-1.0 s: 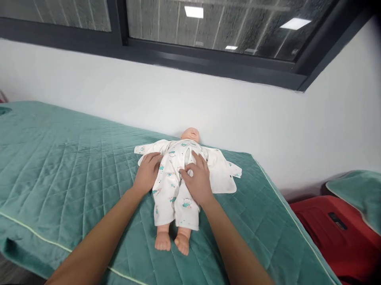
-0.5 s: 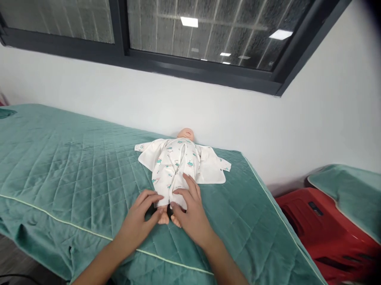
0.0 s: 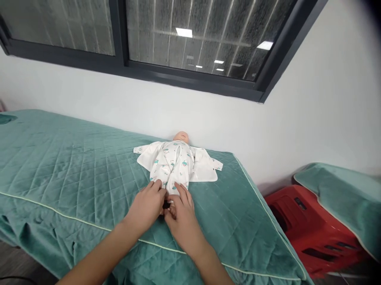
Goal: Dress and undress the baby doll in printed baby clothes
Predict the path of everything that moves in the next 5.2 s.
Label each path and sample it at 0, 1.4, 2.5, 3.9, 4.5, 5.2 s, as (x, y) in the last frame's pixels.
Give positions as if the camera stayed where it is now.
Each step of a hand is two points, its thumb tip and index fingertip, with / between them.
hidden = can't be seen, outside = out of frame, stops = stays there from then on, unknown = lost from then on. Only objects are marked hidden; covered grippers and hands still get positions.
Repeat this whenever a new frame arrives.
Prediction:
white printed baby pants: (171, 170) (171, 176) (172, 182) (173, 185) stops
left hand: (162, 196)/(164, 198) (161, 201)/(164, 202) (156, 208)/(164, 201) (161, 177)/(164, 174) (145, 161)/(139, 158) (137, 152)/(136, 155)
right hand: (171, 210)/(165, 202) (183, 207)/(179, 197) (184, 218)/(181, 222) (192, 183)/(189, 186) (212, 177)/(218, 175) (180, 169)/(184, 171)

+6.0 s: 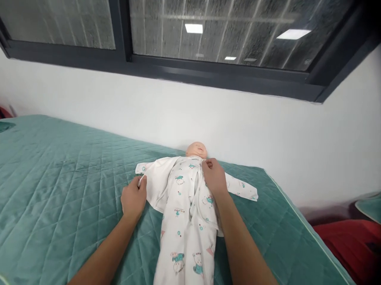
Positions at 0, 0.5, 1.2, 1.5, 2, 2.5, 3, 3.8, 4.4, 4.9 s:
white printed baby shirt: (190, 179) (195, 180) (197, 186) stops
left hand: (145, 178)/(145, 181) (194, 197)/(196, 199) (194, 158)/(195, 161) (195, 153)/(196, 155) (196, 157)/(197, 159) (196, 157)/(198, 159) (196, 157)/(197, 158) (197, 159)/(198, 161) (194, 159)/(202, 160) (193, 159)/(201, 159)

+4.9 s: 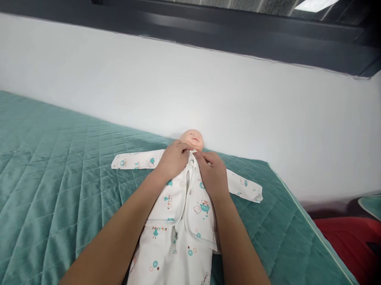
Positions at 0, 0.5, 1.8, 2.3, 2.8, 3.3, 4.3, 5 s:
left hand: (187, 150)/(196, 151) (190, 150)/(193, 155) (184, 170)/(187, 169) (190, 168)/(191, 169) (189, 173)/(184, 168) (190, 172)/(189, 170) (182, 196)/(180, 197) (186, 191)/(181, 194)
right hand: (198, 153)/(192, 156) (196, 157)/(187, 154) (196, 177)/(194, 178) (196, 169)/(192, 166) (184, 178)/(189, 170) (182, 183)/(187, 173) (188, 190)/(203, 208) (184, 177)/(186, 202)

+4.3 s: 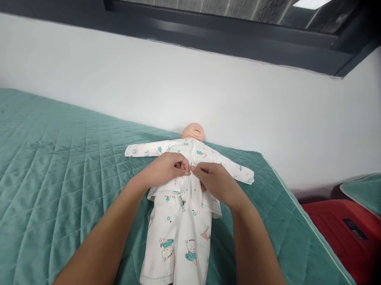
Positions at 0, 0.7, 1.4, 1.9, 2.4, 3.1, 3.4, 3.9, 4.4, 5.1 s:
white printed baby pants: (180, 237) (180, 237) (180, 237) (180, 237) (180, 237) (180, 237) (180, 237) (180, 237) (180, 237) (179, 224)
white printed baby shirt: (189, 170) (188, 170) (188, 170) (187, 170) (187, 168) (187, 166) (187, 165) (189, 168) (188, 174) (185, 180)
left hand: (190, 172)/(188, 174) (193, 165)/(189, 170) (193, 171)/(188, 171) (183, 175)/(187, 175) (170, 152)/(172, 152) (143, 151)/(141, 144) (132, 158)/(129, 150) (149, 194)/(149, 180) (149, 198)/(152, 198) (146, 276)/(149, 271)
right hand: (194, 168)/(206, 180) (191, 156)/(193, 176) (191, 156)/(192, 171) (191, 156)/(193, 169) (214, 153)/(211, 153) (230, 173)/(237, 164) (241, 186)/(251, 177) (220, 229)/(222, 207) (220, 217)/(217, 213) outside/(164, 277)

